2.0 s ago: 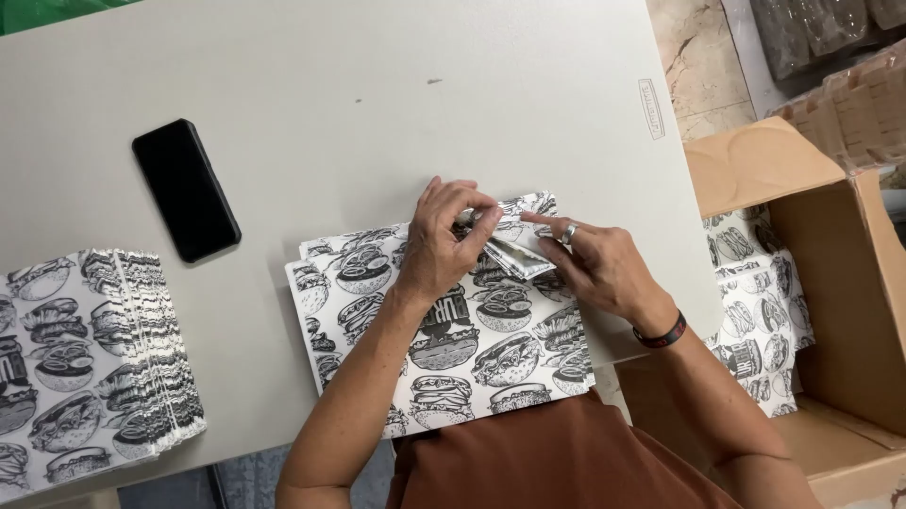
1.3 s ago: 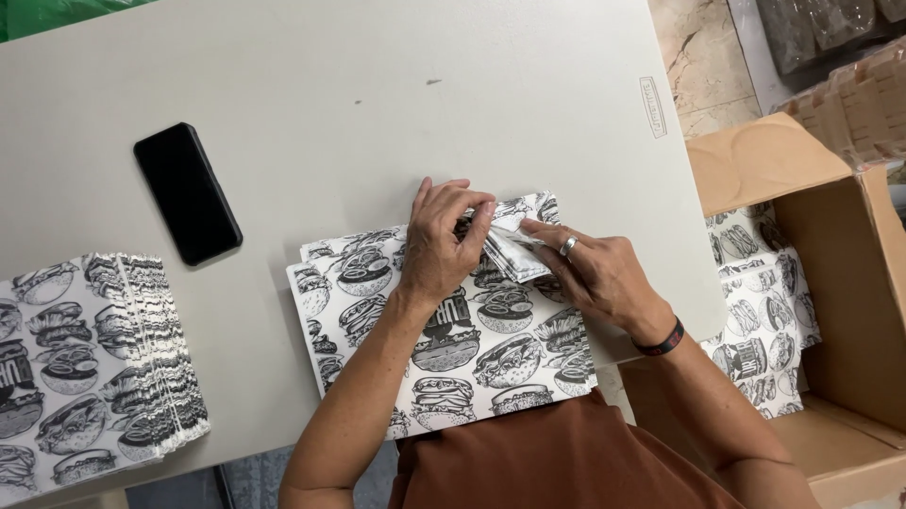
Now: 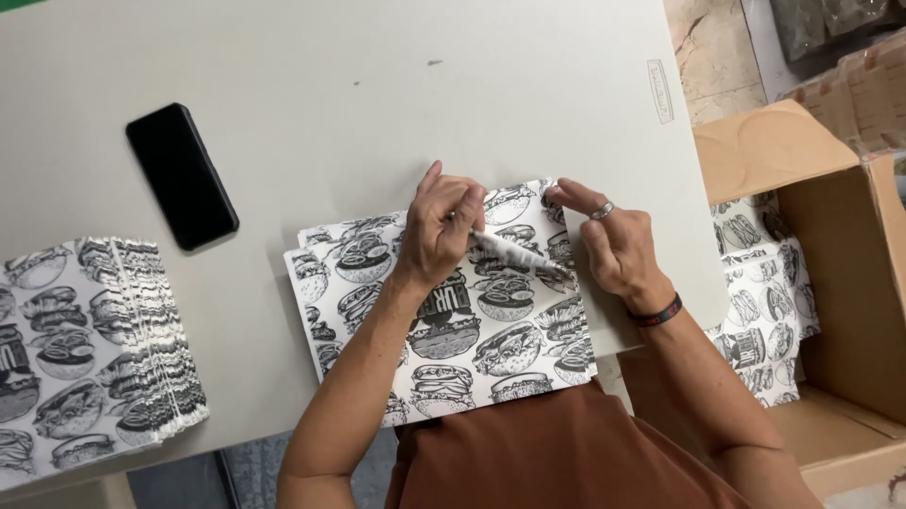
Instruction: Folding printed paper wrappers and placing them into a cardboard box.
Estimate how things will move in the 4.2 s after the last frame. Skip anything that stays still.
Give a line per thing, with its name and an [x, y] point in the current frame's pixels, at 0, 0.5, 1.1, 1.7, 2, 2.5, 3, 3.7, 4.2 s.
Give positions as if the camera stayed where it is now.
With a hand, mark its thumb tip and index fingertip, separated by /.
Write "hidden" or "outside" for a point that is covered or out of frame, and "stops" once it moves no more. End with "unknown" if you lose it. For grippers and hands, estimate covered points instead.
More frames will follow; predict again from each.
left hand: [480, 193]/[478, 231] [503, 201]/[478, 229] [501, 198]/[482, 231] [503, 205]/[479, 228] [505, 207]/[482, 225] [504, 205]/[482, 228] [507, 209]/[495, 196] [506, 206]/[486, 225] [504, 203]/[481, 231]
right hand: [590, 223]/[557, 174] [572, 239]/[544, 190] [582, 219]/[555, 176] [608, 220]/[575, 174] [592, 216]/[562, 174] [571, 240]/[539, 190] [593, 215]/[561, 175] [577, 235]/[539, 188] [579, 222]/[550, 176]

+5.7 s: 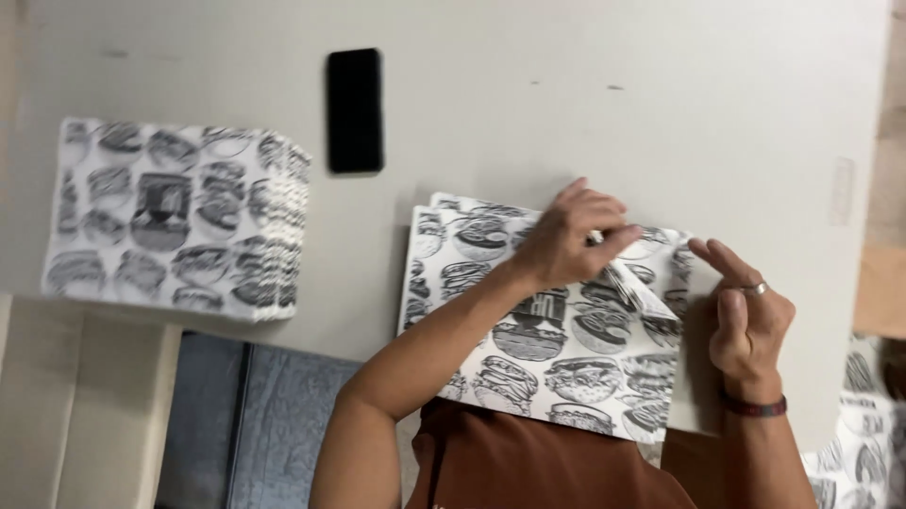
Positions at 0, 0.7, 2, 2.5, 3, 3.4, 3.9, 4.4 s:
left hand: [638, 240]/[632, 239] [639, 244]/[606, 248] [647, 238]/[615, 252] [649, 244]/[627, 240] [633, 261]/[609, 268] [638, 244]/[610, 253] [640, 243]/[621, 249] [642, 242]/[611, 257]
right hand: [732, 288]/[717, 244] [752, 296]/[725, 234] [743, 281]/[717, 233] [737, 287]/[715, 235] [733, 277]/[714, 232] [709, 287]/[694, 233] [739, 289]/[719, 232] [710, 288]/[689, 233]

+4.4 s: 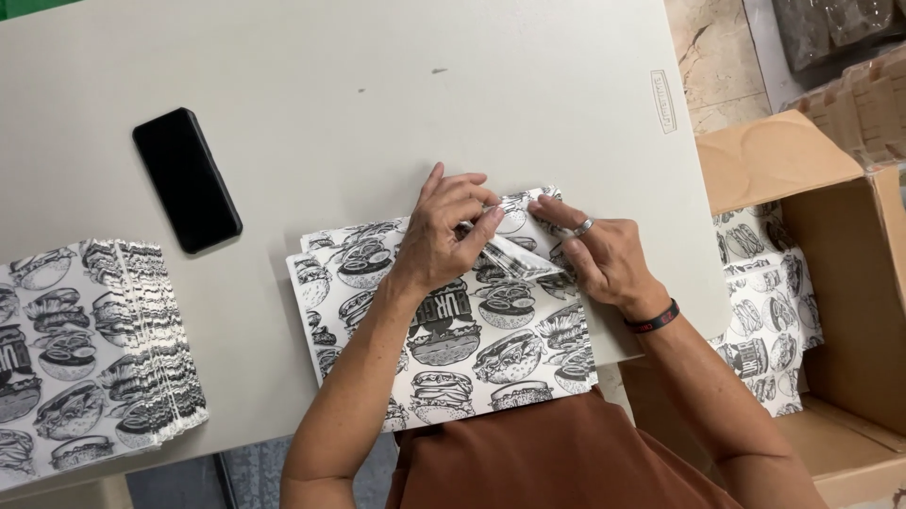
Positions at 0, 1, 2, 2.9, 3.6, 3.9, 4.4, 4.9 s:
bundle of burger-print paper wrappers: [443, 318] [445, 317] [444, 320] [446, 320] [445, 330] [468, 315] [487, 289] [477, 298]
left hand: [503, 215]/[485, 238] [503, 220]/[480, 241] [505, 219]/[479, 238] [509, 216]/[481, 236] [460, 250]/[446, 188] [317, 306]/[253, 265] [337, 317]/[337, 277] [319, 358]/[305, 336]
right hand: [570, 238]/[537, 192] [578, 229]/[549, 188] [579, 232]/[548, 189] [580, 244]/[547, 191] [545, 269]/[543, 266] [591, 238]/[592, 241] [655, 227]/[656, 251] [658, 260]/[668, 252]

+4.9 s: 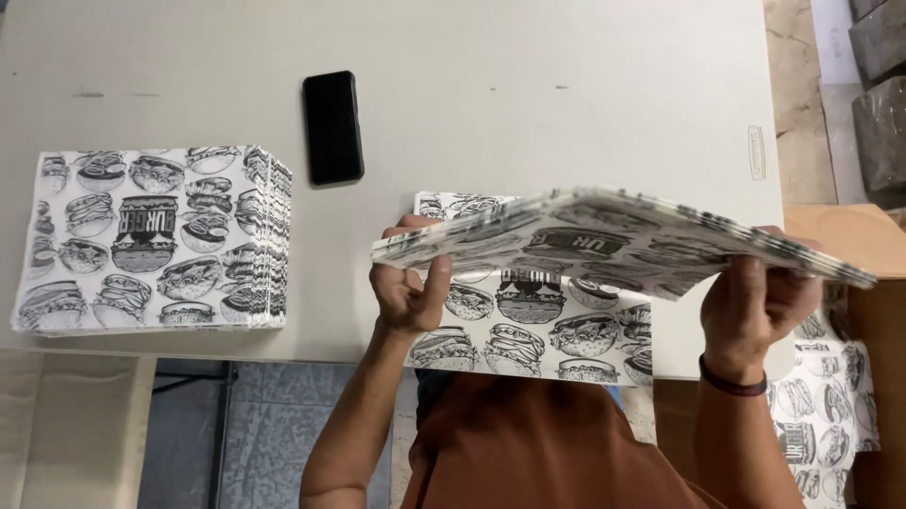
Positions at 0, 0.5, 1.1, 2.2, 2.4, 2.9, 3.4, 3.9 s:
bundle of burger-print paper wrappers: [587, 243] [588, 261] [566, 205] [874, 322] [829, 340] [793, 362] stops
left hand: [444, 258]/[435, 239] [455, 247]/[439, 242] [420, 257]/[397, 242] [879, 237]/outside outside [837, 192]/outside [659, 202]/[691, 141] [590, 186]/[620, 124]
right hand: [754, 251]/[764, 245] [719, 261]/[705, 244] [730, 227]/[726, 211] [866, 405]/[874, 415] [845, 425]/[853, 433] [809, 433]/[814, 441] [816, 432]/[811, 431] [819, 438]/[824, 445]

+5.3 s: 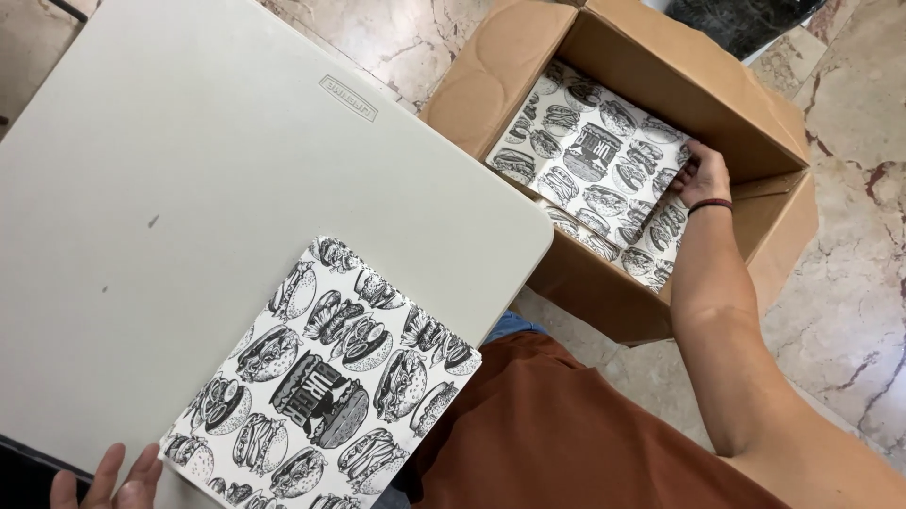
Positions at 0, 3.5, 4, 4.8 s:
bundle of burger-print paper wrappers: [592, 153] [558, 183] stops
left hand: [122, 487]/[61, 472] [159, 498]/[94, 497] [344, 250]/[325, 217] [273, 302]/[286, 285]
right hand: [686, 144]/[692, 150] [573, 234]/[595, 222] [431, 269]/[407, 244] [337, 238]/[317, 218]

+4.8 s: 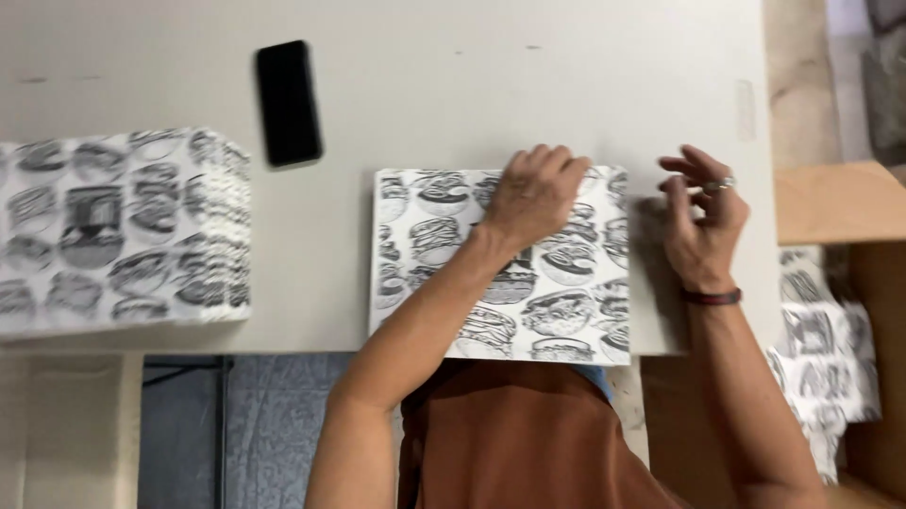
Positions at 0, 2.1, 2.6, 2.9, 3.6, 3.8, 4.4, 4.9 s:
bundle of burger-print paper wrappers: [501, 264] [501, 264] [501, 264] [501, 264] [484, 264] stops
left hand: [563, 172]/[576, 171] [581, 174]/[589, 147] [556, 169]/[550, 155] [551, 165]/[552, 159] [556, 171]/[530, 194] [557, 181]/[530, 192] [552, 186]/[555, 163] [554, 193]/[555, 185]
right hand: [677, 177]/[686, 151] [618, 175]/[615, 146] [615, 183]/[603, 144] [602, 189]/[590, 151] [624, 174]/[600, 144] [616, 181]/[594, 149] [585, 185]/[590, 195] [599, 178]/[602, 194]

